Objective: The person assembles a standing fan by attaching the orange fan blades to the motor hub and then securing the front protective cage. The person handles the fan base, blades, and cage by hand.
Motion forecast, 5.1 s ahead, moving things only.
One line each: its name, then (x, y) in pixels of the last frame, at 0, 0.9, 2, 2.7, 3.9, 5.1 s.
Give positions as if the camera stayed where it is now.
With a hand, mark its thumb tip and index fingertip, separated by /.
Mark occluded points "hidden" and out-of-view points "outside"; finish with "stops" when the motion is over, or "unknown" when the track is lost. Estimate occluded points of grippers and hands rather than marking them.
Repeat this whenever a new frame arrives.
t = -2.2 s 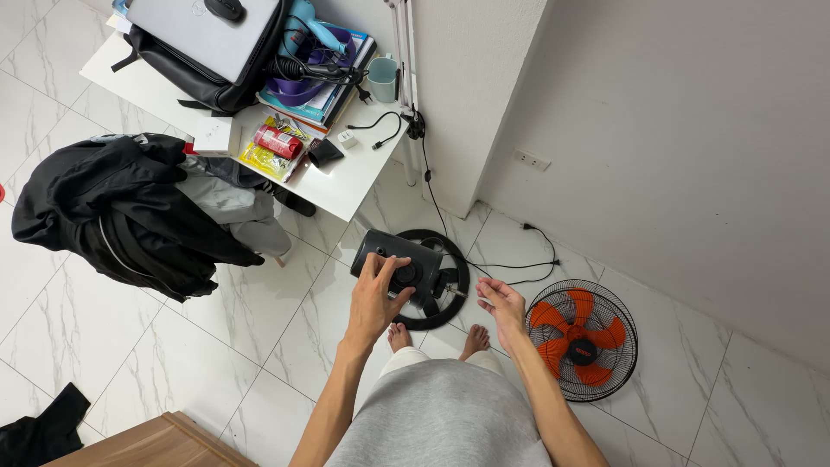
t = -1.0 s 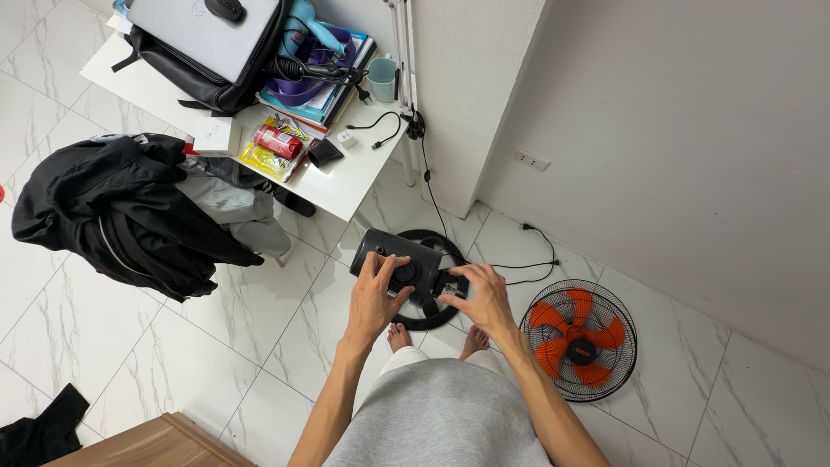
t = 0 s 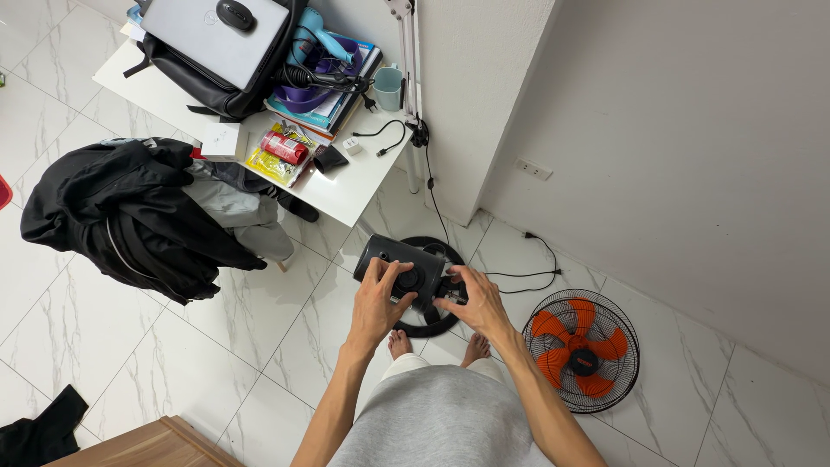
right hand: (435, 305)/(451, 274) (447, 287)/(452, 278) (441, 301)/(454, 281) (448, 286)/(451, 287) (445, 293)/(451, 280) (446, 293)/(454, 274)

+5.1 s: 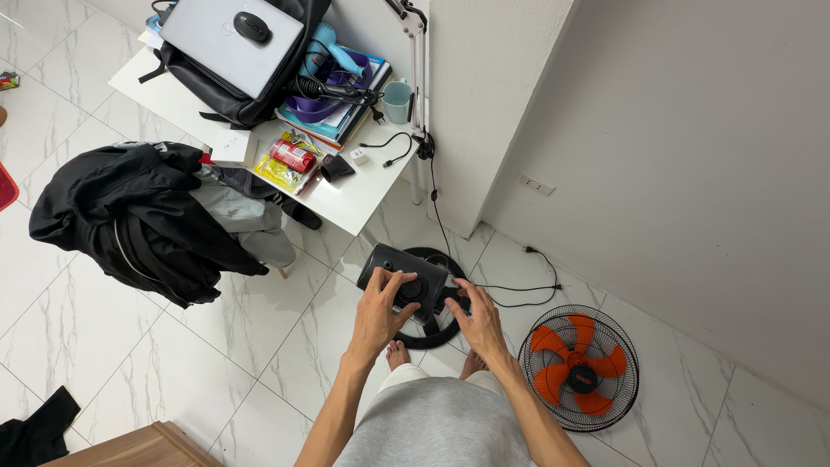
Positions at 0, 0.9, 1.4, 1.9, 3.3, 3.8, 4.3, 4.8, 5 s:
right hand: (449, 303)/(457, 284) (451, 295)/(455, 288) (444, 302)/(450, 289) (439, 312)/(449, 293) (437, 313)/(452, 295) (438, 314)/(445, 297) (436, 321)/(450, 300) (437, 323)/(452, 278) (437, 316)/(450, 288)

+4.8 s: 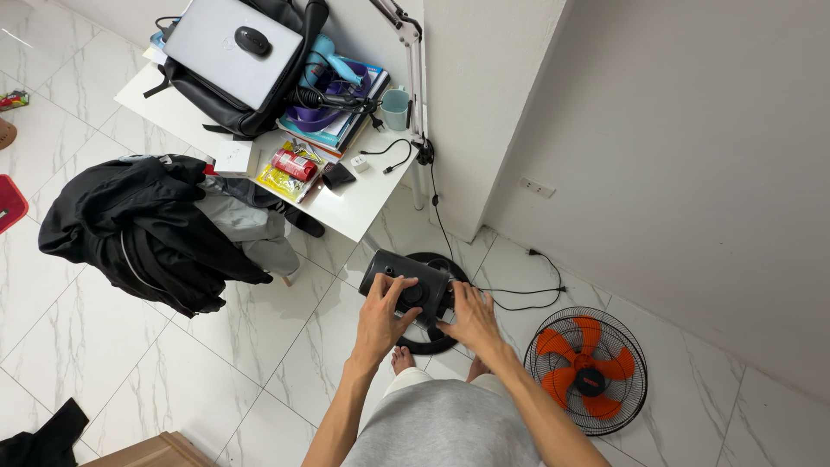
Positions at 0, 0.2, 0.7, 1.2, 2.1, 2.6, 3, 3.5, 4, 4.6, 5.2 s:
right hand: (438, 327)/(452, 282) (438, 320)/(451, 292) (438, 314)/(448, 291) (438, 310)/(450, 290) (443, 306)/(454, 288) (442, 310)/(448, 295) stops

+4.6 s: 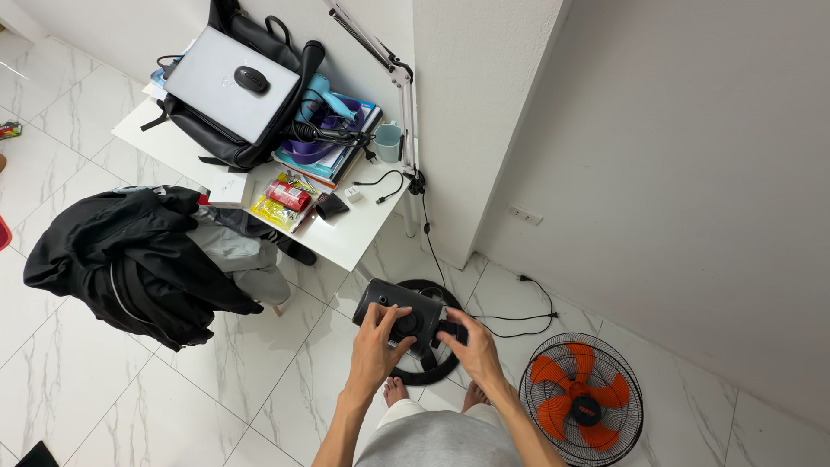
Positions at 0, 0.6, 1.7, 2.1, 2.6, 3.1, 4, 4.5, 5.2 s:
right hand: (440, 336)/(449, 313) (441, 339)/(450, 319) (461, 319)/(453, 324) (451, 326)/(450, 321) (442, 338)/(449, 318) (435, 343)/(451, 314) (438, 351)/(449, 323) (447, 322)/(446, 319) (441, 349)/(451, 317)

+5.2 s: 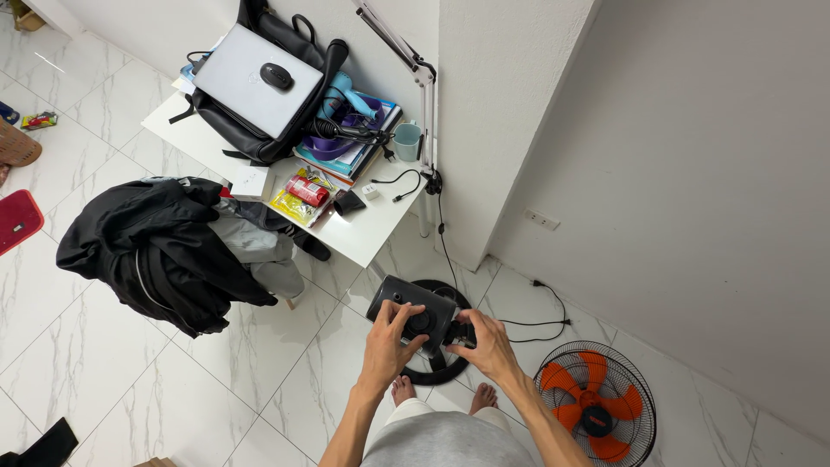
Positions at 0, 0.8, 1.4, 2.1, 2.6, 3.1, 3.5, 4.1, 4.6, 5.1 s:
right hand: (448, 350)/(459, 318) (465, 315)/(458, 327) (469, 324)/(455, 335) (469, 322)/(461, 330) (447, 352)/(452, 329) (451, 333)/(458, 318) (460, 318)/(454, 324) (450, 331)/(455, 315) (455, 328)/(459, 325) (444, 334)/(451, 324)

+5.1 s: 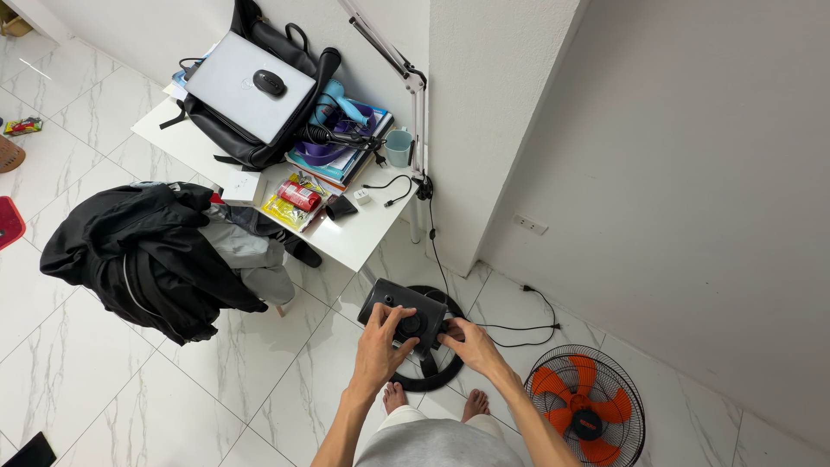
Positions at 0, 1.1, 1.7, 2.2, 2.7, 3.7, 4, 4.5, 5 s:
right hand: (438, 337)/(444, 329) (441, 338)/(446, 323) (445, 330)/(449, 326) (453, 322)/(456, 327) (444, 339)/(454, 316) (436, 349)/(447, 327) (435, 346)/(445, 328) (436, 354)/(448, 326) (440, 341)/(451, 323)

